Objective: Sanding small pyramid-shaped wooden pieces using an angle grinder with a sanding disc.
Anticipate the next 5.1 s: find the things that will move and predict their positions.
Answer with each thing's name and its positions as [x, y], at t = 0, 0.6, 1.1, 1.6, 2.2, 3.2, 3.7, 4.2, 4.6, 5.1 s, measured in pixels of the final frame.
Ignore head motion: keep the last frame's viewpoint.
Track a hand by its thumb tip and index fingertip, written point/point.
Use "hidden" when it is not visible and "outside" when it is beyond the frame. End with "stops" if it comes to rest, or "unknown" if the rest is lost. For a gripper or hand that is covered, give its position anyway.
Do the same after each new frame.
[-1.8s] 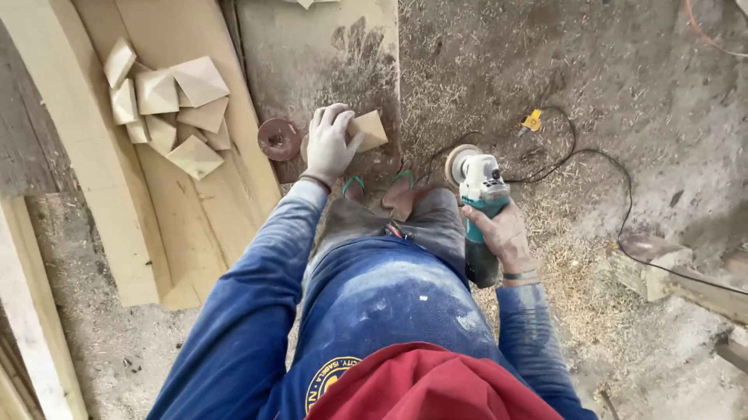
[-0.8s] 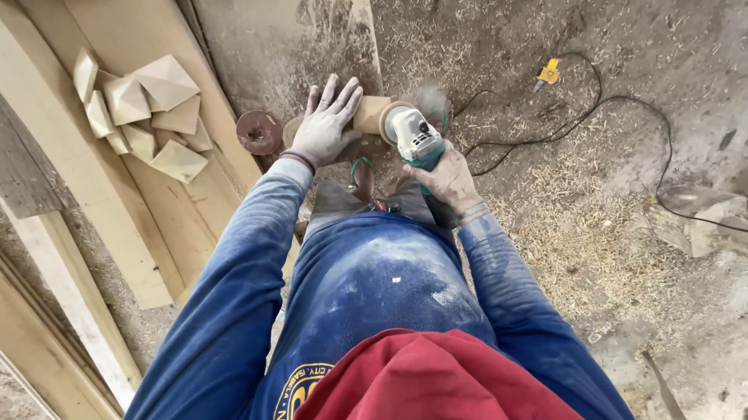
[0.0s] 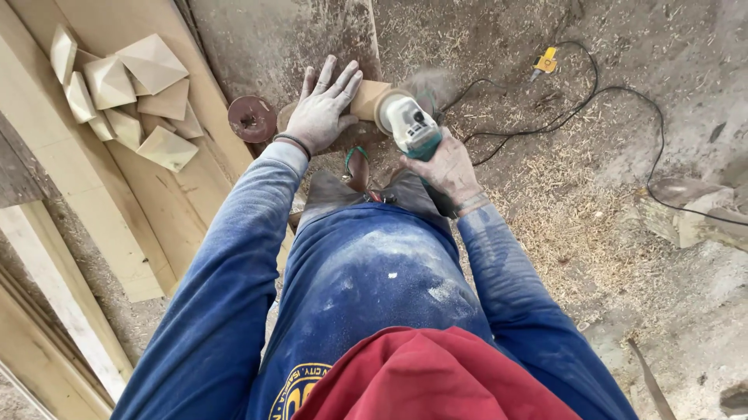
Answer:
teal and silver angle grinder: [417, 138] [419, 132] [421, 130] [420, 132] [435, 126] [447, 155] [426, 144] [417, 136] [423, 140] [427, 137]
left hand: [355, 123]/[359, 72] [354, 122]/[360, 74] [354, 124]/[360, 75] [353, 124]/[360, 74] [353, 124]/[360, 75] [366, 120]/[340, 83] [364, 134]/[365, 78] stops
right hand: [403, 160]/[428, 138] [404, 155]/[429, 134] [407, 153]/[431, 131] [407, 157]/[433, 134] [417, 146]/[440, 123] [429, 177]/[452, 155] [409, 167]/[433, 141] [407, 159]/[435, 137] [409, 166]/[436, 143] [413, 158]/[440, 137]

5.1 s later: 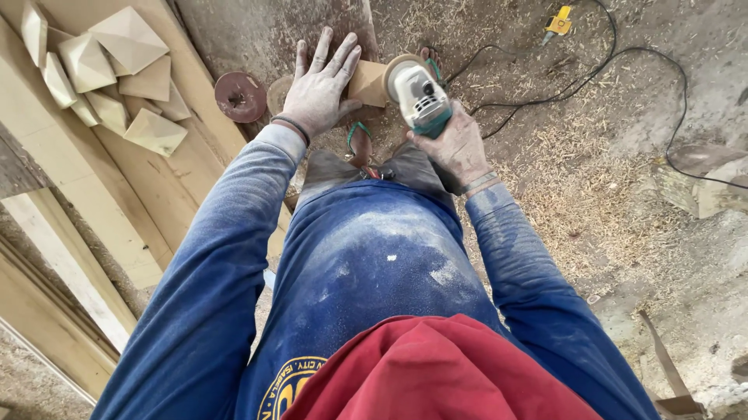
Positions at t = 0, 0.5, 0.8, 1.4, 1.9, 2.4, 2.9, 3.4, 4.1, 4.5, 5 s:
teal and silver angle grinder: [425, 110] [417, 112] [424, 116] [422, 108] [424, 107] [434, 132] [451, 132] [442, 122] [426, 107] [433, 110] [433, 117]
left hand: [358, 106]/[356, 45] [358, 106]/[356, 46] [357, 105]/[356, 46] [356, 103]/[355, 44] [355, 103]/[354, 44] [357, 103]/[357, 44] [380, 106]/[357, 55] [362, 111]/[363, 54] stops
right hand: [411, 133]/[440, 108] [405, 138]/[432, 114] [408, 142]/[434, 115] [405, 135]/[432, 109] [409, 136]/[438, 112] [420, 157]/[445, 129] [431, 152]/[457, 126] [422, 144]/[446, 117] [405, 136]/[433, 113] [413, 135]/[442, 110] [414, 145]/[441, 118]

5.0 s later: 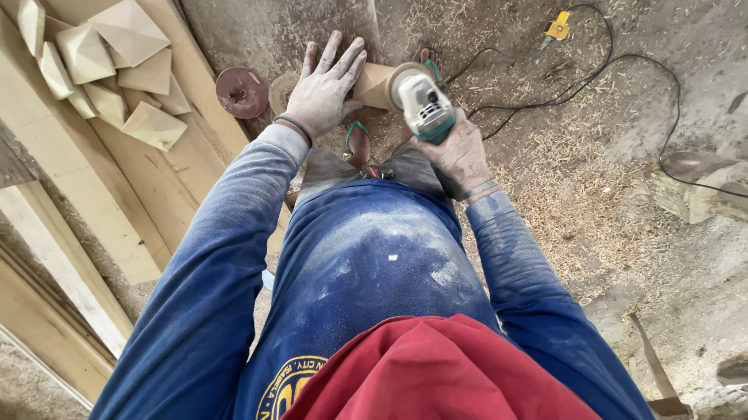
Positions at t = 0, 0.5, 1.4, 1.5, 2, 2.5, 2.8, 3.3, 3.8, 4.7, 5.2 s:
teal and silver angle grinder: [429, 117] [420, 111] [421, 131] [424, 135] [417, 121] [437, 145] [456, 140] [429, 121] [421, 110] [425, 119] [415, 117]
left hand: [358, 109]/[362, 53] [357, 107]/[362, 54] [357, 107]/[359, 52] [357, 107]/[360, 51] [356, 106]/[361, 52] [355, 107]/[360, 53] [366, 101]/[339, 65] [356, 109]/[353, 50] stops
right hand: [410, 144]/[437, 119] [408, 136]/[438, 108] [405, 156]/[429, 130] [412, 160]/[437, 135] [403, 146]/[429, 122] [422, 171]/[446, 145] [437, 162]/[460, 138] [412, 148]/[435, 116] [404, 136]/[433, 116] stops

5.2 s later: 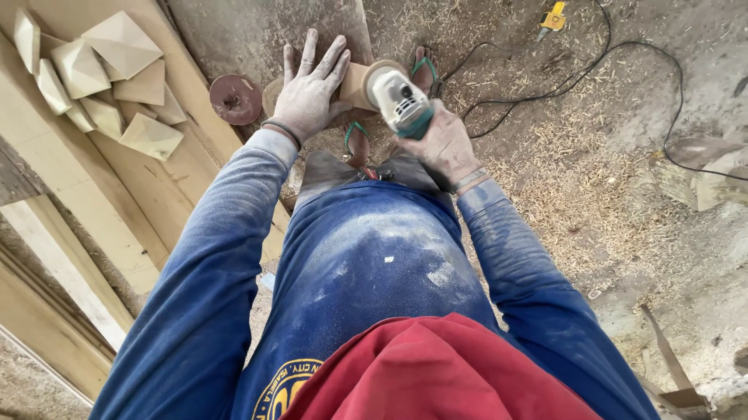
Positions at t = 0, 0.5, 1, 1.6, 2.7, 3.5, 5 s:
teal and silver angle grinder: [408, 112] [428, 104] [419, 128] [416, 116] [425, 126] [450, 125] [573, 154]
wooden pyramid block: [359, 85] [360, 86] [358, 85] [358, 84] [362, 93] [331, 101] [7, 123]
left hand: [349, 109]/[347, 51] [349, 109]/[347, 51] [350, 109]/[347, 51] [351, 107]/[347, 50] [352, 123]/[357, 57] [350, 113]/[350, 62] outside
right hand: [395, 138]/[425, 113] [411, 131]/[437, 104] [406, 154]/[429, 130] [403, 142]/[429, 119] [413, 152]/[438, 125] [432, 145]/[449, 121] [568, 143]/[587, 120]

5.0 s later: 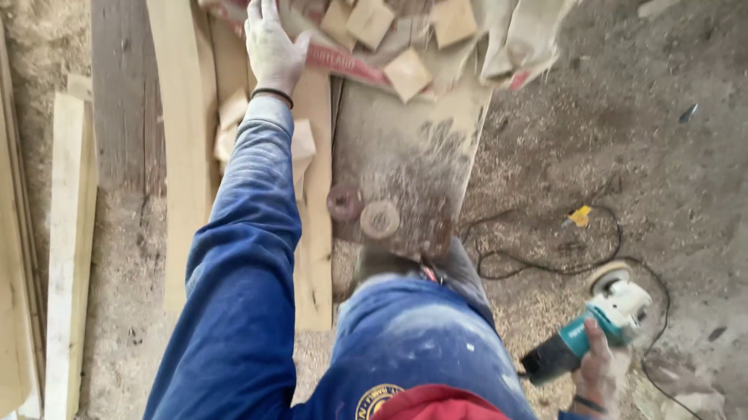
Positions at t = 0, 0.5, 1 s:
teal and silver angle grinder: [590, 327] [617, 329] [602, 296]
right hand: [590, 317]/[604, 304] [616, 319]/[622, 312] [601, 288]/[614, 274]

